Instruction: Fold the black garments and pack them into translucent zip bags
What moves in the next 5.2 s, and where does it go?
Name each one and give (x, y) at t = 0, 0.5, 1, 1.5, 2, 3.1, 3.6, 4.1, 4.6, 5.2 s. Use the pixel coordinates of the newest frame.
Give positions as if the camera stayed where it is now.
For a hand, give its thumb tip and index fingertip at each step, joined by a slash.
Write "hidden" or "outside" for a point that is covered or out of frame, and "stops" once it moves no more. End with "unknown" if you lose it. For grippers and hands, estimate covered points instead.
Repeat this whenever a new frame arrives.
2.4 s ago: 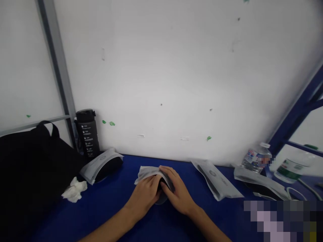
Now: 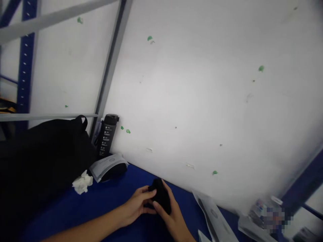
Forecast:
black garment with white logo: (160, 196) (156, 204) (155, 200) (157, 199) (157, 206) (152, 234) (154, 236) outside (158, 216) (159, 209)
left hand: (157, 191)/(157, 191) (148, 184)/(147, 176) (138, 185)/(151, 177) (155, 192)/(142, 202) (153, 207)/(147, 208) (147, 195)/(149, 180) (145, 196)/(149, 198) (139, 214)/(145, 216) (150, 200)/(150, 199) (144, 211)/(157, 208)
right hand: (156, 202)/(161, 181) (173, 204)/(178, 188) (176, 213)/(164, 199) (170, 199)/(171, 211) (166, 212)/(170, 225) (174, 212)/(171, 189) (178, 214)/(171, 197) (175, 231)/(178, 223) (171, 207)/(177, 208) (176, 233)/(171, 227)

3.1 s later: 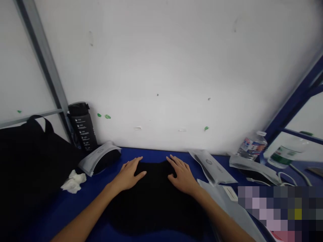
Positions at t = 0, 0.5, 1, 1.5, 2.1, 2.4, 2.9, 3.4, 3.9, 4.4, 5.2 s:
black garment with white logo: (156, 198) (158, 199) (158, 206) (159, 183) (158, 179) (156, 176) (157, 173) (159, 172) (155, 173) (165, 179) (158, 175)
left hand: (144, 171)/(144, 158) (142, 172)/(147, 173) (139, 190)/(145, 190) (147, 175)/(148, 174) (142, 186)/(154, 179) (142, 176)/(147, 170) (141, 169)/(144, 160) (142, 163)/(132, 159) (139, 164)/(130, 152) (158, 191)/(166, 172) (154, 176)/(143, 162)
right hand: (173, 175)/(167, 157) (176, 175)/(167, 164) (176, 189)/(177, 183) (169, 172)/(175, 171) (176, 191)/(171, 188) (178, 176)/(172, 171) (181, 173)/(178, 173) (187, 173)/(173, 168) (161, 185)/(152, 175) (177, 172)/(169, 173) (168, 183)/(156, 178)

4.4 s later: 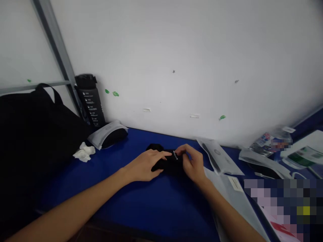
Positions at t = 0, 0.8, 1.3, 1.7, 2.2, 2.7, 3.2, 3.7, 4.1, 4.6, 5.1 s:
translucent zip bag: (230, 198) (230, 198) (230, 198) (230, 198) (205, 189) (164, 148) (163, 149) (158, 146) (160, 146) (158, 146) (155, 145)
black garment with white logo: (169, 161) (162, 156) (162, 155) (165, 160) (167, 187) (166, 185) (166, 185) (160, 189) (160, 180) (161, 163) (158, 152)
left hand: (162, 170)/(172, 154) (159, 157)/(148, 142) (162, 161)/(165, 150) (167, 174)/(171, 162) (173, 184)/(170, 188) (162, 155)/(164, 157) (152, 154)/(163, 150) (148, 150)/(154, 145) (148, 151)/(157, 147) (150, 158)/(161, 148) (148, 155)/(161, 146)
right hand: (182, 156)/(174, 155) (171, 165)/(160, 159) (170, 166)/(165, 167) (197, 159)/(205, 166) (188, 161)/(187, 161) (175, 158)/(160, 152) (175, 156)/(163, 145) (167, 206)/(147, 171) (174, 185)/(151, 163) (175, 169)/(158, 151) (154, 149)/(154, 148)

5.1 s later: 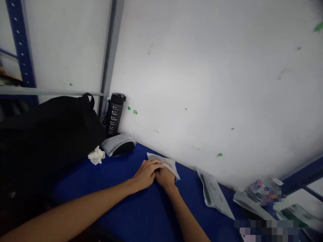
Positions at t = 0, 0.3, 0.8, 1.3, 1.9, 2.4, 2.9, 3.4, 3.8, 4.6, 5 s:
translucent zip bag: (164, 163) (164, 163) (165, 164) (167, 167) (167, 167) (166, 168) (172, 169) (173, 168) (168, 162) (165, 173) (187, 164)
black garment with white logo: (159, 172) (158, 171) (164, 170) (162, 170) (165, 169) (164, 169) (170, 171) (170, 168) (167, 163) (164, 173) (188, 166)
left hand: (152, 172)/(165, 166) (151, 171)/(164, 165) (156, 169)/(164, 165) (152, 164)/(151, 169) (161, 175)/(160, 174) (154, 166)/(152, 163) (156, 169)/(156, 164) (157, 166)/(156, 161) (155, 159)/(150, 151) (155, 162)/(155, 159) (156, 159)/(155, 157)
right hand: (157, 168)/(156, 166) (161, 175)/(157, 165) (170, 172)/(174, 170) (173, 180)/(177, 182) (168, 176)/(168, 176) (163, 177)/(168, 179) (156, 178)/(156, 177) (160, 173)/(158, 178) (174, 172)/(174, 177) (160, 188)/(164, 163) (187, 171)/(190, 160)

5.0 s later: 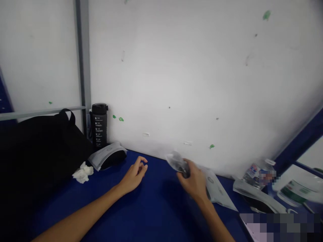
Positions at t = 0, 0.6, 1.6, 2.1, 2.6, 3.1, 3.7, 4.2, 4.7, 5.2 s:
translucent zip bag: (179, 165) (205, 178) (206, 176) (202, 175) (215, 183) (210, 184) stops
black garment with white logo: (181, 166) (200, 174) (200, 170) (198, 169) (207, 177) (205, 183) stops
translucent zip bag: (217, 188) (217, 188) (217, 188) (200, 184) (185, 182) (167, 176) (166, 173) (164, 174) (164, 175) (166, 178)
left hand: (148, 165)/(147, 163) (149, 171)/(150, 167) (195, 182)/(196, 183) (193, 189)/(193, 180) (160, 182)/(169, 179) (173, 191)/(164, 189) (160, 177)/(160, 179) (162, 178)/(165, 182) (164, 183)/(170, 187) (165, 184)/(171, 182)
right hand: (181, 171)/(183, 160) (193, 176)/(202, 166) (195, 168)/(208, 165) (194, 170)/(206, 163) (197, 173)/(199, 169) (171, 187)/(169, 181) (183, 183)/(181, 182) (175, 181)/(176, 183) (172, 184)/(173, 186) (169, 186)/(170, 187)

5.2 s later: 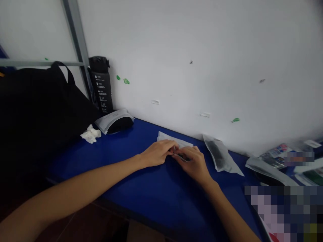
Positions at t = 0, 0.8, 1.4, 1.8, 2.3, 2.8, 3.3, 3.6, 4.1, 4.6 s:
translucent zip bag: (176, 145) (179, 141) (180, 143) (180, 143) (174, 143) (179, 153) (194, 164) (205, 181) (223, 184) (220, 180)
black garment: hidden hidden hidden hidden (177, 153) (177, 162) (182, 150) (162, 137) (163, 144) (167, 156)
left hand: (171, 151)/(178, 150) (166, 140)/(164, 141) (169, 142)/(167, 143) (170, 147)/(168, 145) (169, 148)/(179, 149) (174, 160)/(177, 155) (168, 139)/(171, 137) (160, 132)/(157, 134) (160, 136)/(163, 131) (168, 141)/(170, 141)
right hand: (175, 153)/(175, 154) (187, 146)/(194, 152) (182, 152)/(184, 156) (182, 151)/(183, 154) (186, 145)/(185, 147) (182, 147)/(181, 144) (183, 152)/(180, 141) (178, 164)/(178, 152) (208, 171)/(207, 168) (170, 149)/(168, 143)

